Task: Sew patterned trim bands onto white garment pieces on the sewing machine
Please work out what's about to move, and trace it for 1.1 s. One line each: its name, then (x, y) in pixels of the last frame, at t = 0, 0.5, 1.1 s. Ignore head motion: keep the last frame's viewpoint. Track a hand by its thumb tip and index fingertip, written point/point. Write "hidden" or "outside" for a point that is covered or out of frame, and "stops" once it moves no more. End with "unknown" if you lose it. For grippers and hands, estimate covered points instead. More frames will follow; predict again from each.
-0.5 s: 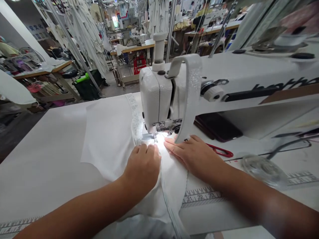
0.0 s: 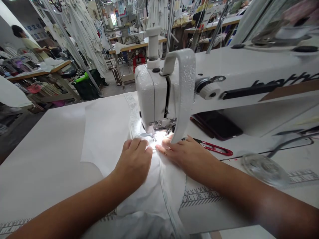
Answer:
left hand: (148, 154)/(151, 156) (148, 155)/(150, 155) (154, 151)/(157, 149)

